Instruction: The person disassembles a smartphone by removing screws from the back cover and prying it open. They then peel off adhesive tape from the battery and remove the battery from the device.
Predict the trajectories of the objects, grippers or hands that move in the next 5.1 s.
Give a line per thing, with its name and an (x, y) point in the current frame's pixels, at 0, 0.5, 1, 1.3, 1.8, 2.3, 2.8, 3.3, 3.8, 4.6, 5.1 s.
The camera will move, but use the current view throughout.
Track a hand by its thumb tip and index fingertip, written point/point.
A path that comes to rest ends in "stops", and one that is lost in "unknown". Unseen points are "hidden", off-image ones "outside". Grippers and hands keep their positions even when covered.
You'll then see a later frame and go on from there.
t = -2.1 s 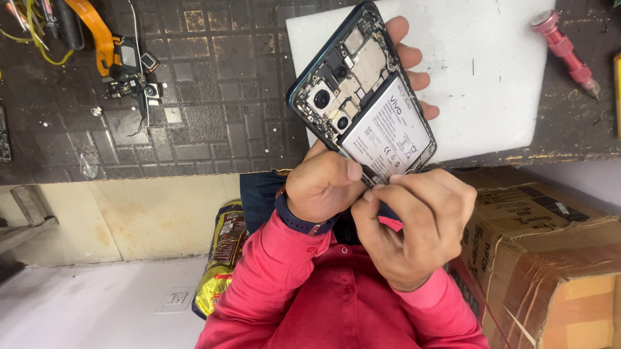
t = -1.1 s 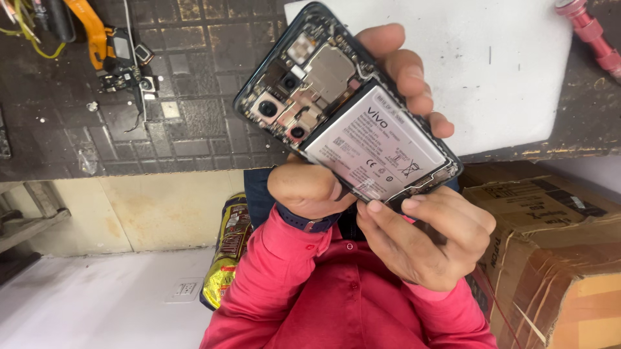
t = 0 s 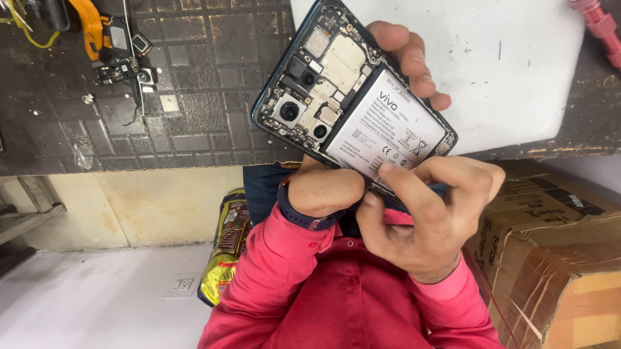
opened smartphone: (351, 100) (347, 94) (348, 96) (347, 94) (349, 93) (346, 92) (340, 96) (337, 97) (336, 98) (347, 100) (393, 94)
white Vivo battery: (386, 130) (382, 122) (383, 124) (383, 122) (384, 120) (380, 122) (372, 126) (369, 126) (368, 123) (390, 137) (434, 124)
left hand: (356, 122)/(390, 44) (359, 146)/(376, 54) (362, 125)/(382, 50) (363, 156)/(377, 57) (371, 167)/(374, 61) (367, 170)/(374, 41) (354, 179)/(365, 50) (350, 152)/(360, 43) (347, 139)/(354, 48) (350, 188)/(354, 49) (405, 174)/(415, 32)
right hand: (377, 187)/(390, 170) (372, 179)/(389, 175) (372, 178)/(391, 166) (374, 176)/(390, 167) (374, 178)/(404, 160) (398, 161)/(407, 146) (387, 173)/(396, 170) (385, 190)/(398, 165) (386, 184)/(394, 175) (400, 218)/(435, 187) (436, 189)/(461, 189)

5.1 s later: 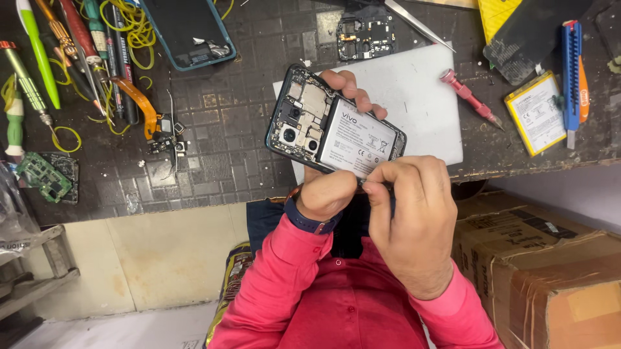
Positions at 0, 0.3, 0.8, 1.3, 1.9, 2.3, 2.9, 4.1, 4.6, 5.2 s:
opened smartphone: (334, 126) (327, 124) (321, 115) (314, 112) (324, 109) (329, 111) (328, 114) (333, 126) (334, 120) (331, 121)
white Vivo battery: (357, 139) (349, 135) (344, 126) (334, 120) (341, 122) (343, 128) (341, 133) (345, 145) (344, 138) (344, 138)
translucent adhesive pull tab: hidden hidden (346, 166) hidden hidden hidden hidden (321, 163) (321, 155) hidden
left hand: (349, 169)/(338, 98) (342, 163)/(325, 84) (331, 149)/(321, 75) (309, 131)/(325, 77) (286, 112)/(345, 74) (287, 114)/(352, 78) (293, 108)/(355, 81) (268, 97)/(352, 64) (270, 90)/(354, 58) (327, 138)/(345, 60)
right hand: (371, 180)/(381, 174) (360, 171)/(374, 170) (342, 171)/(374, 147) (340, 169)/(345, 153) (340, 168)/(354, 166) (340, 165)/(356, 170) (344, 165)/(358, 171) unknown

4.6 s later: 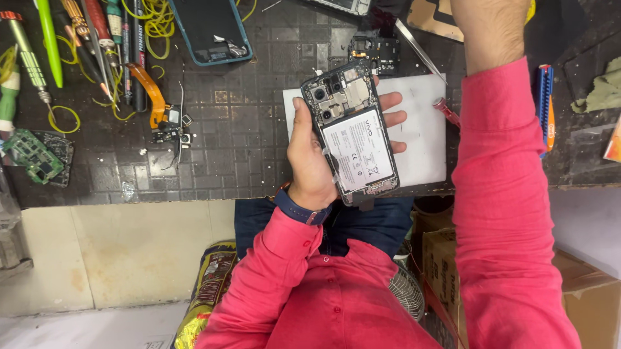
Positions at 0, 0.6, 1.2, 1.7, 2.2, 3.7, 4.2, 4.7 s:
left hand: (292, 97)/(373, 76) (345, 149)/(367, 77) (354, 144)/(369, 85) (353, 145)/(371, 103) (353, 149)/(374, 108) (360, 162)/(375, 112) stops

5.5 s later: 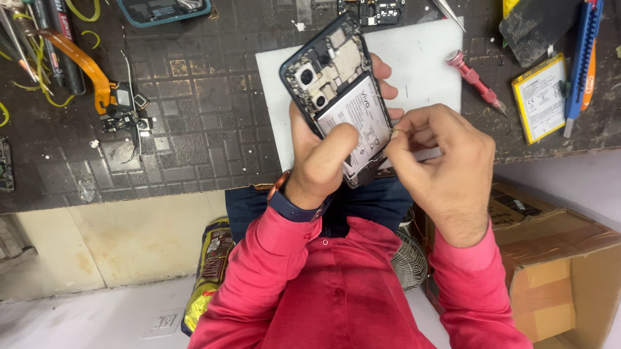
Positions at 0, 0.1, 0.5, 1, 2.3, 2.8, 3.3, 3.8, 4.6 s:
left hand: (349, 130)/(367, 70) (344, 129)/(363, 69) (345, 128)/(360, 66) (346, 128)/(361, 71) (343, 127)/(364, 74) (341, 127)/(366, 71) (345, 129)/(366, 68) (337, 135)/(365, 58) (341, 146)/(374, 33)
right hand: (398, 130)/(404, 125) (411, 127)/(418, 122) (386, 130)/(392, 120) (392, 120)/(399, 117) (394, 112)/(402, 119) (402, 110)/(407, 114) (383, 104)/(396, 109) (399, 105)/(404, 104) (410, 121)/(422, 118)

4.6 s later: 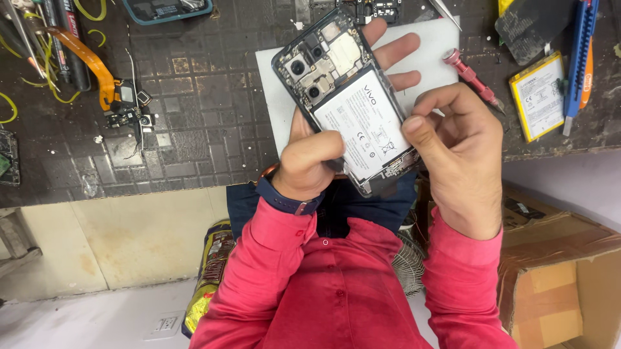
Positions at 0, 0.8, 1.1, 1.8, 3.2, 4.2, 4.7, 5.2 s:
opened smartphone: (344, 103) (336, 106) (332, 106) (329, 93) (326, 87) (324, 95) (328, 93) (325, 100)
white Vivo battery: (362, 126) (352, 132) (350, 128) (347, 117) (336, 114) (341, 119) (345, 118) (343, 130)
white plastic solvent bottle: hidden hidden hidden outside (431, 79) outside hidden hidden
translucent adhesive pull tab: hidden (325, 169) (320, 165) (318, 155) (326, 147) (315, 156) (319, 156) (313, 167)
left hand: (340, 141)/(373, 33) (308, 160)/(369, 42) (306, 159)/(359, 33) (298, 148)/(352, 32) (311, 127)/(357, 80) (293, 153)/(347, 30) (302, 148)/(357, 31) (298, 164)/(372, 33)
right hand: (408, 119)/(420, 116) (394, 127)/(411, 109) (466, 21)/(503, 0) outside (450, 78)/(409, 100) (503, 16)/outside unknown

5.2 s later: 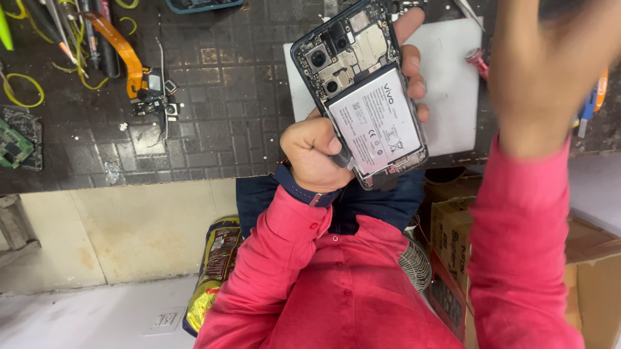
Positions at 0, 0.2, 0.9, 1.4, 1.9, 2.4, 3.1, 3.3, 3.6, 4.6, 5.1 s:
opened smartphone: (359, 92) (350, 89) (339, 91) (344, 91) (345, 87) (367, 82) (374, 89) (376, 75) (375, 85) (425, 63) hidden
white Vivo battery: (375, 122) (366, 115) (353, 113) (363, 112) (365, 102) (376, 102) hidden hidden hidden hidden hidden
translucent adhesive pull tab: (343, 157) (335, 152) (319, 148) (334, 153) (351, 148) hidden hidden hidden (517, 90) hidden hidden
left hand: (331, 151)/(407, 31) (317, 145)/(395, 30) (302, 135)/(370, 37) (312, 145)/(373, 37) (334, 139)/(373, 34) (333, 75)/(393, 51) (312, 47)/(388, 34) (305, 35)/(395, 25) (303, 41)/(395, 23) (407, 26)/(437, 13) (379, 13)/(391, 12)
right hand: (523, 2)/outside (441, 132)/(462, 103) (376, 179)/(386, 154) (344, 174)/(372, 160) (344, 153)/(365, 146) (362, 149)/(370, 144) (493, 158)/(484, 180) (608, 102)/(562, 143) (546, 61)/(526, 109) (494, 192)/(486, 195) (443, 153)/(438, 152)

